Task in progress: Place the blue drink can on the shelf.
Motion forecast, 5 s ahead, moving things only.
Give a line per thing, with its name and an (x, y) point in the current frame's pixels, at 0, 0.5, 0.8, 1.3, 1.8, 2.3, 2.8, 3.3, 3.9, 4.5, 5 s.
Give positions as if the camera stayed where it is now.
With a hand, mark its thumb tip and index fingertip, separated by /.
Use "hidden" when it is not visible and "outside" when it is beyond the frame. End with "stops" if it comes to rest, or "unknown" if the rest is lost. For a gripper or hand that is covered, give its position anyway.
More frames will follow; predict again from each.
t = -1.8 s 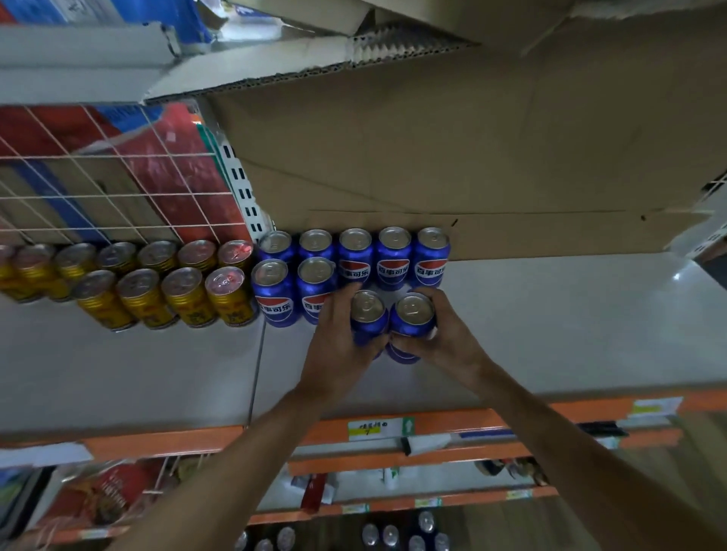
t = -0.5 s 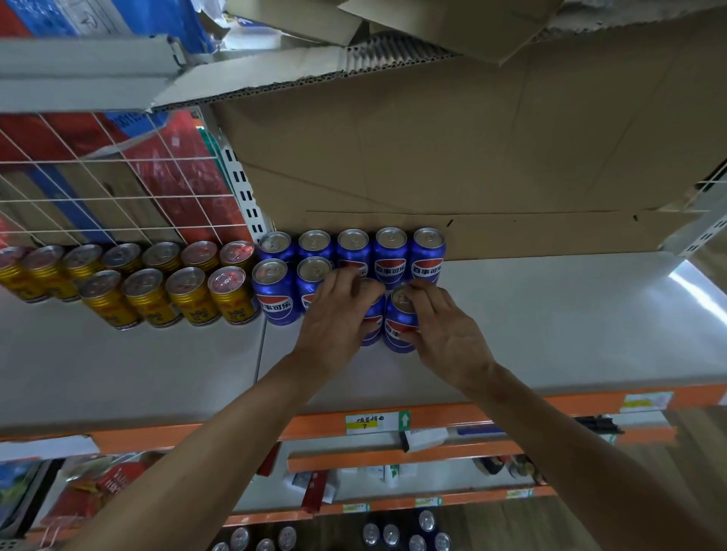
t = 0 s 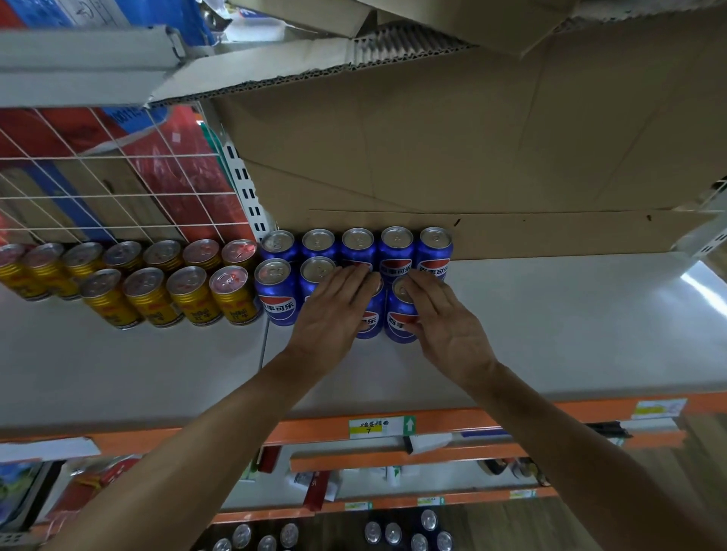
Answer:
blue Pepsi can: (368, 310) (364, 294) (364, 294) (362, 288) stops
blue Pepsi can: (401, 311) (396, 290) (396, 290) (401, 287) stops
left hand: (349, 324)/(367, 275) (351, 306)/(365, 261) (357, 306)/(365, 261) (360, 308)/(366, 261) (360, 308)/(366, 260) (382, 451)/(390, 401) outside/(409, 550) outside outside/(373, 518) (378, 543)/(375, 518) (384, 541)/(376, 513)
right hand: (414, 334)/(412, 283) (410, 312)/(407, 262) (408, 310)/(404, 260) (409, 315)/(405, 262) (418, 318)/(406, 262) (433, 444)/(432, 387) outside outside (387, 550)/(389, 515) (386, 542)/(388, 517) (387, 531)/(394, 510)

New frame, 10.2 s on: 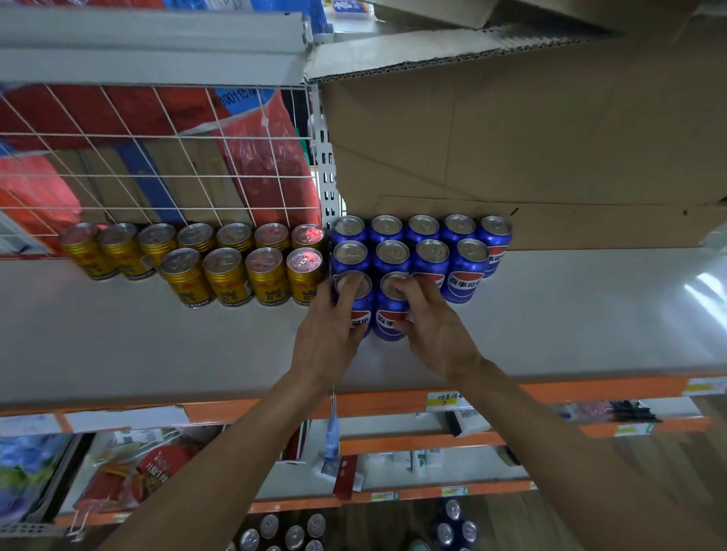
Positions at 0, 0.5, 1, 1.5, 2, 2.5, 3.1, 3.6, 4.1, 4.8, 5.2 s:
blue Pepsi can: (443, 535) (443, 535) (443, 535) (443, 535) (443, 535) (443, 535) (445, 534) outside (446, 524) outside outside
blue Pepsi can: outside outside outside outside outside outside outside outside (471, 540) outside outside
left hand: (366, 327)/(358, 277) (365, 327)/(357, 274) (366, 324)/(355, 272) (480, 424)/(474, 377) outside outside (445, 550)/(448, 520) outside/(452, 536) (459, 530)/(450, 502) (473, 550)/(457, 526) outside/(494, 538)
right hand: (396, 325)/(393, 283) (395, 322)/(391, 280) (404, 328)/(404, 274) (515, 425)/(517, 370) outside outside outside/(467, 546) outside/(474, 545) (464, 540)/(470, 515) outside/(479, 537) outside

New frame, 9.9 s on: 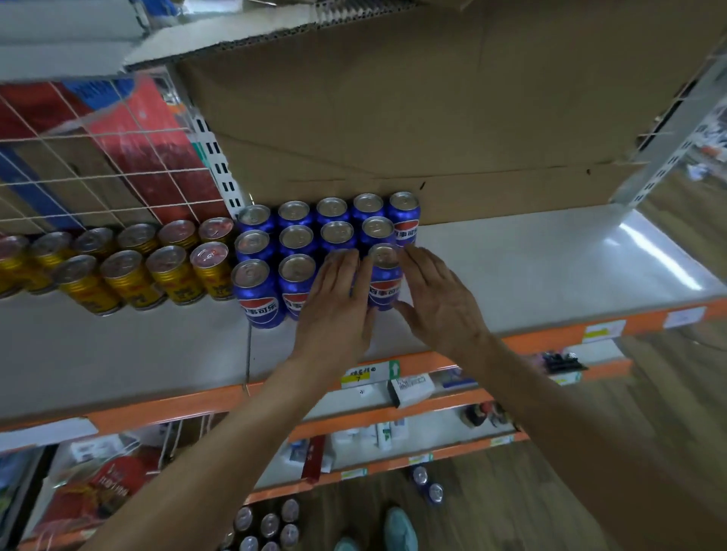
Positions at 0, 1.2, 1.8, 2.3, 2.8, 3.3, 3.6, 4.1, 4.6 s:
blue Pepsi can: (419, 477) (419, 477) (419, 477) (422, 480) (427, 488) (430, 486) (436, 511) (496, 515) (572, 495)
blue Pepsi can: (434, 493) (434, 493) (434, 493) (436, 496) (448, 490) (452, 489) (469, 516) (556, 527) (656, 480)
left hand: (367, 312)/(361, 260) (461, 544)/(457, 503) (419, 498)/(417, 468) (425, 491)/(424, 468) (436, 493)/(427, 471) (441, 483)/(430, 465) (448, 503)/(436, 487) (515, 502)/(490, 479) (595, 472)/(557, 444)
right hand: (399, 309)/(405, 255) (496, 530)/(497, 490) (439, 513)/(446, 481) (427, 508)/(435, 485) (439, 494)/(444, 475) (442, 485)/(448, 471) (458, 510)/(463, 500) (536, 527)/(542, 507) (631, 475)/(625, 436)

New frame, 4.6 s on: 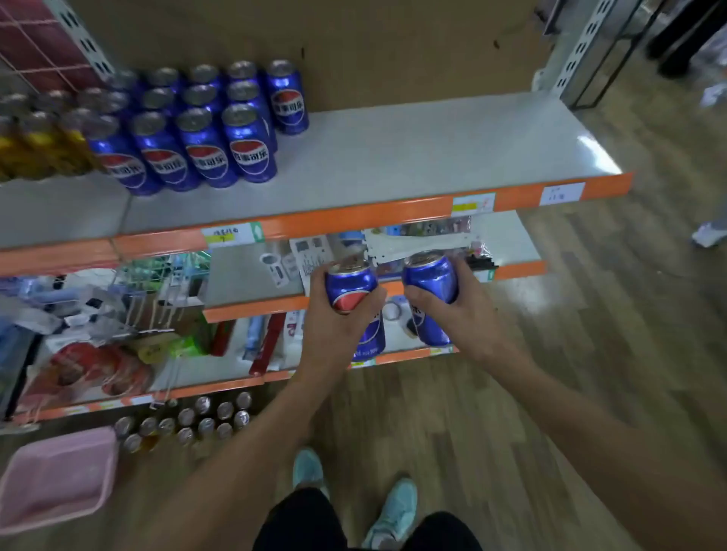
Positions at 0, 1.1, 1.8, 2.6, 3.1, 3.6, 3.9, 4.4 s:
blue Pepsi can: (357, 309) (274, 139) (285, 146) (290, 142) (287, 140) (288, 128) (290, 125) (287, 121)
blue Pepsi can: (433, 298) (335, 140) (332, 126) (301, 111) (278, 94) (277, 85) (278, 83) (273, 72)
left hand: (381, 291)/(351, 269) (307, 161)/(275, 124) (306, 178)/(273, 126) (297, 175)/(275, 129) (293, 170)/(273, 119) (290, 156)/(274, 106) (290, 155)/(276, 105) (295, 153)/(273, 100)
right hand: (406, 290)/(425, 269) (327, 165)/(347, 129) (327, 157)/(336, 110) (316, 139)/(299, 88) (303, 133)/(281, 85) (309, 128)/(287, 83) (314, 134)/(290, 86) (311, 125)/(286, 78)

